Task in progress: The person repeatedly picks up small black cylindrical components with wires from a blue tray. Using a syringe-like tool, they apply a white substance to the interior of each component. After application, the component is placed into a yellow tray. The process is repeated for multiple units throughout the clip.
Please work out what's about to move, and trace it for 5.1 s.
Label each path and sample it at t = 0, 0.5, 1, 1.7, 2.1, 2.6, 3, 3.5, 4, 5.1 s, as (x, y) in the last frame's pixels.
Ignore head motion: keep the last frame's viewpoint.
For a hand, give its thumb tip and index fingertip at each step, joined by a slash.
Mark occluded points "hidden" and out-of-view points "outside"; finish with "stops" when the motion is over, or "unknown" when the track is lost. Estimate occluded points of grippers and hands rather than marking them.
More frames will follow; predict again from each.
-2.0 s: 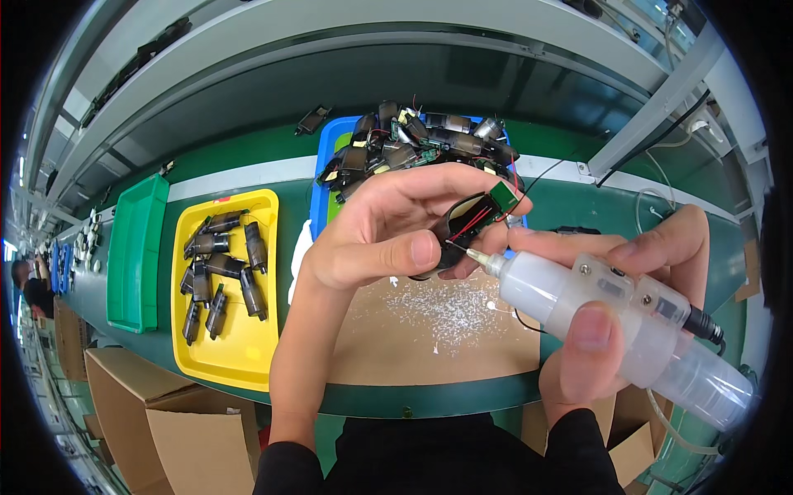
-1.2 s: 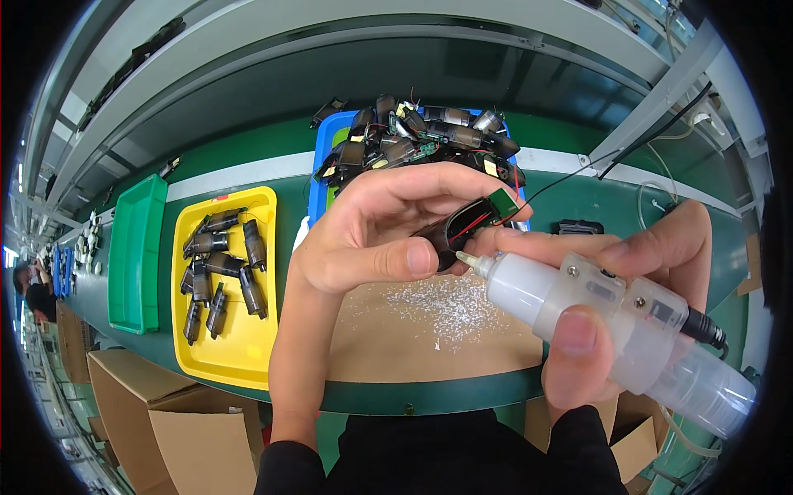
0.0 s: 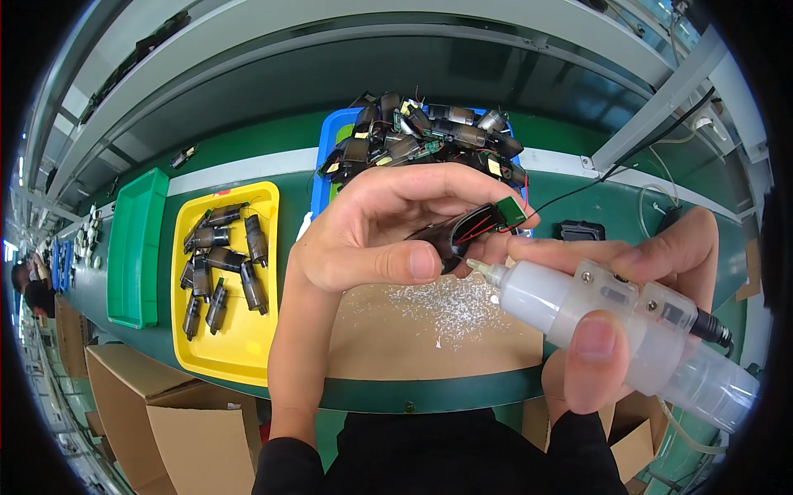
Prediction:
glue dispensing syringe: (616, 329) (620, 330) (683, 291) (710, 239) (716, 274) (676, 356) (662, 350) (641, 372) (644, 367) (649, 372)
black cylindrical wired component: (456, 235) (458, 233) (323, 261) (220, 283) stops
black cylindrical wired component: hidden hidden hidden hidden (412, 82) (488, 227) (494, 224) (521, 222) (525, 228) (529, 241)
left hand: (430, 270)/(495, 195) (438, 267)/(497, 194) (209, 211)/(195, 179) (411, 93)/(401, 80) (414, 46)/(428, 45) (447, 212)/(512, 177) (473, 257)/(518, 189) (468, 285)/(512, 193) (455, 296)/(511, 196) (446, 290)/(508, 193)
right hand: (591, 325)/(641, 255) (598, 333)/(644, 253) (718, 264)/(706, 230) (704, 189)/(696, 194) (708, 211)/(702, 207) (679, 341)/(665, 261) (603, 347)/(651, 266) (533, 345)/(625, 287) (529, 353)/(628, 285) (562, 367)/(639, 286)

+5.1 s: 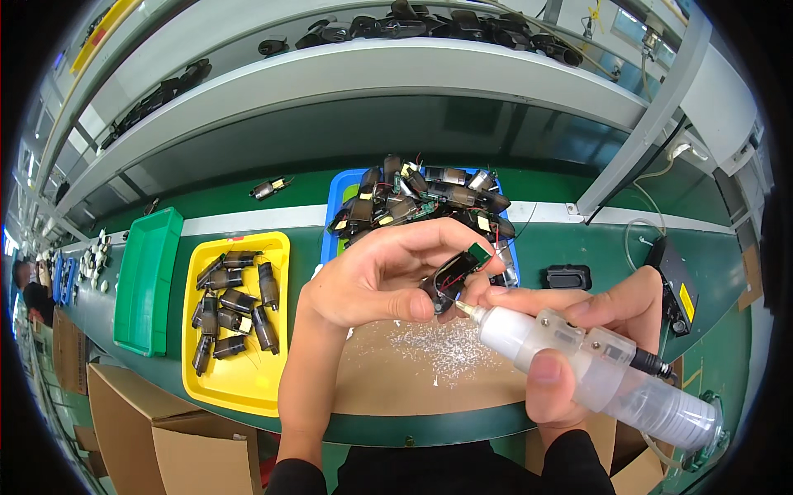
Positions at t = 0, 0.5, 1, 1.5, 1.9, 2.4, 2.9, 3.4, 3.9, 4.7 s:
glue dispensing syringe: (592, 371) (628, 338) (640, 308) (637, 311) (604, 337) (581, 336) (573, 356) (574, 353) (578, 356) (601, 351)
black cylindrical wired component: (449, 280) (284, 232) (218, 211) stops
black cylindrical wired component: (268, 188) (268, 188) (296, 181) (317, 153) (439, 261) (441, 264) (438, 270) (434, 272) (434, 275) (398, 246)
left hand: (427, 318)/(479, 249) (229, 256)/(218, 232) (283, 194)/(283, 176) (332, 143)/(343, 129) (423, 226)/(483, 214) (423, 258)/(484, 219) (415, 272)/(484, 239) (408, 277)/(480, 244) (408, 279)/(477, 249) (397, 255)/(421, 225)
right hand: (513, 369)/(581, 309) (614, 297)/(633, 274) (598, 267)/(615, 250) (606, 271)/(627, 246) (583, 296)/(598, 268) (540, 298)/(571, 272) (511, 332)/(575, 288) (519, 339)/(579, 289) (521, 341)/(581, 289) (583, 321)/(607, 285)

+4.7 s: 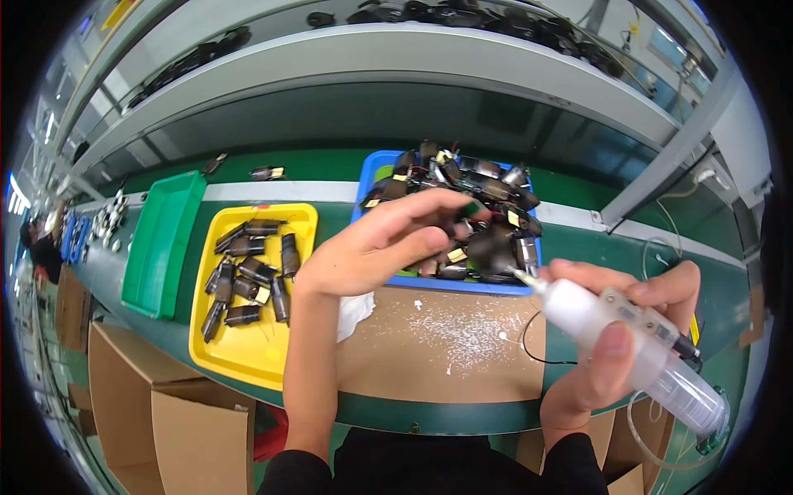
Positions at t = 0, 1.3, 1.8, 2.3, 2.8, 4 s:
glue dispensing syringe: (632, 346) (650, 299) (653, 316) (661, 320) (660, 324) (614, 366)
black cylindrical wired component: (265, 173) (265, 158) (259, 242) stops
black cylindrical wired component: (449, 225) (274, 260) stops
black cylindrical wired component: hidden hidden hidden (396, 223) (465, 180) (531, 249)
left hand: (440, 236)/(462, 210) (257, 174)/(254, 160) (230, 233)/(221, 212) (406, 193)/(389, 168) (459, 163)/(479, 140) (486, 294)/(520, 238)
right hand: (626, 312)/(639, 287) (591, 261)/(613, 247) (606, 273)/(624, 259) (638, 271)/(648, 255) (631, 280)/(650, 260) (569, 347)/(622, 308)

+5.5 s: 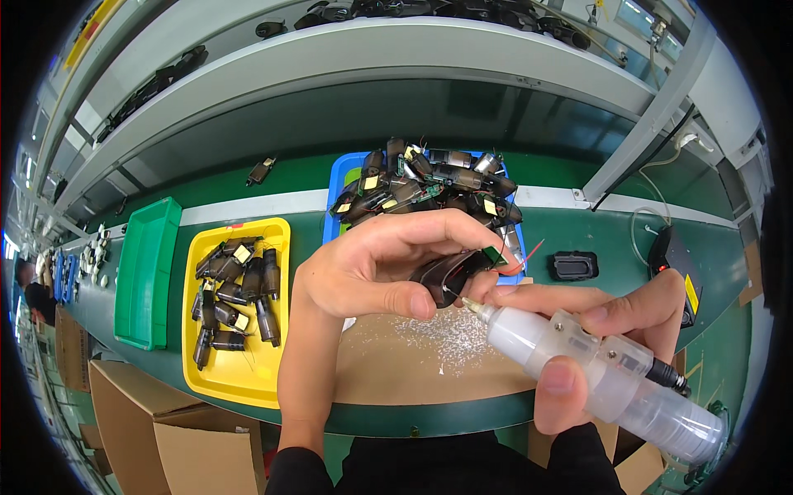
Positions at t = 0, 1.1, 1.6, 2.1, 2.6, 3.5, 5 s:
glue dispensing syringe: (601, 377) (639, 308) (651, 308) (645, 341) (623, 355) (607, 372) (609, 368)
black cylindrical wired component: (451, 275) (202, 281) stops
black cylindrical wired component: (260, 171) (260, 171) (305, 142) (473, 258) (465, 268) (468, 269) (463, 275)
left hand: (432, 324)/(486, 253) (265, 188)/(253, 172) (320, 155)/(315, 138) (445, 217)/(503, 200) (461, 278)/(500, 230) (444, 313)/(498, 238) (438, 321)/(494, 243)
right hand: (540, 378)/(614, 304) (619, 262)/(635, 245) (610, 264)/(638, 241) (631, 305)/(630, 265) (606, 335)/(618, 281) (536, 353)/(606, 298) (552, 356)/(615, 298)

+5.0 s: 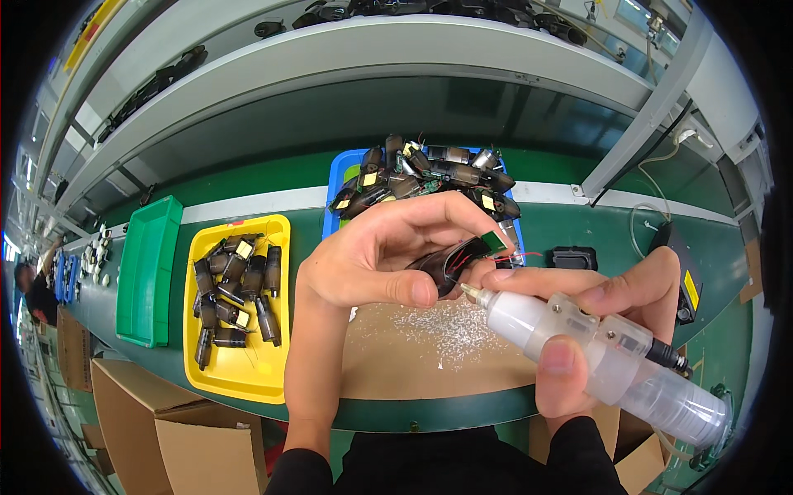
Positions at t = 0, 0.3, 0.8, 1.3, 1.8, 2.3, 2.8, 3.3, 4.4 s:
glue dispensing syringe: (601, 361) (613, 361) (627, 346) (650, 332) (651, 333) (629, 334) (617, 332) (610, 332) (608, 338)
black cylindrical wired component: (449, 266) (413, 239) (302, 313) (253, 346) stops
black cylindrical wired component: hidden hidden (388, 216) (401, 196) (402, 150) (466, 253) stops
left hand: (426, 313)/(486, 236) (427, 267)/(454, 211) (300, 270)/(293, 245) (391, 205)/(387, 184) (381, 122)/(429, 121) (436, 244)/(506, 197) (450, 265)/(495, 207) (449, 273)/(495, 216) (443, 276)/(493, 222)
right hand: (542, 349)/(607, 291) (607, 338)/(629, 292) (621, 309)/(641, 270) (645, 294)/(656, 266) (644, 283)/(650, 258) (612, 303)/(636, 260) (590, 300)/(620, 263) (577, 304)/(617, 262) (595, 314)/(625, 269)

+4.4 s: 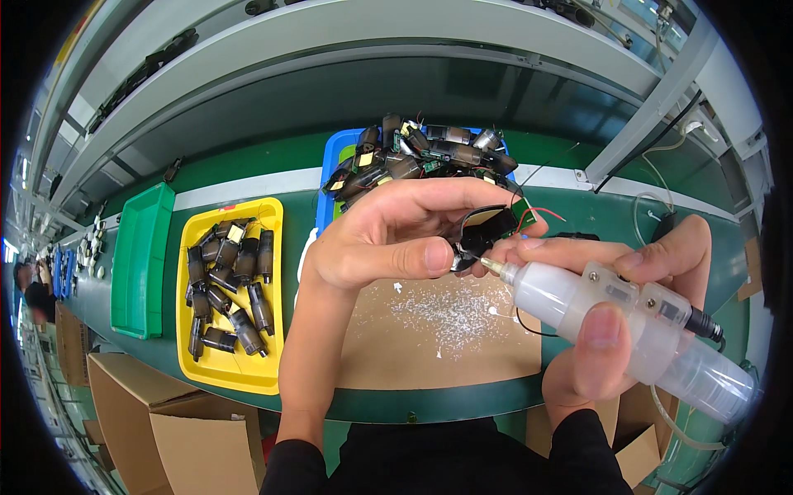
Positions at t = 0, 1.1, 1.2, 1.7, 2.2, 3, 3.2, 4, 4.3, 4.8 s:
glue dispensing syringe: (629, 334) (655, 330) (651, 330) (677, 339) (666, 328) (655, 317) (642, 327) (615, 335) stops
black cylindrical wired component: (481, 233) (244, 270) (234, 275) (245, 261) stops
black cylindrical wired component: (409, 214) (409, 214) (409, 214) (423, 202) (410, 206) (457, 222) (464, 232) (477, 229) stops
left hand: (450, 261)/(501, 203) (267, 273)/(254, 236) (250, 280)/(236, 246) (411, 218)/(409, 190) (399, 217)/(392, 191) (437, 177)/(509, 174) (447, 213)/(502, 186) (453, 239)/(502, 203) stops
right hand: (624, 309)/(644, 259) (654, 299)/(665, 250) (655, 303)/(667, 252) (686, 307)/(694, 260) (671, 291)/(682, 254) (656, 277)/(658, 247) (629, 292)/(643, 253) (568, 310)/(628, 261) (569, 317)/(628, 266) (569, 318)/(628, 266)

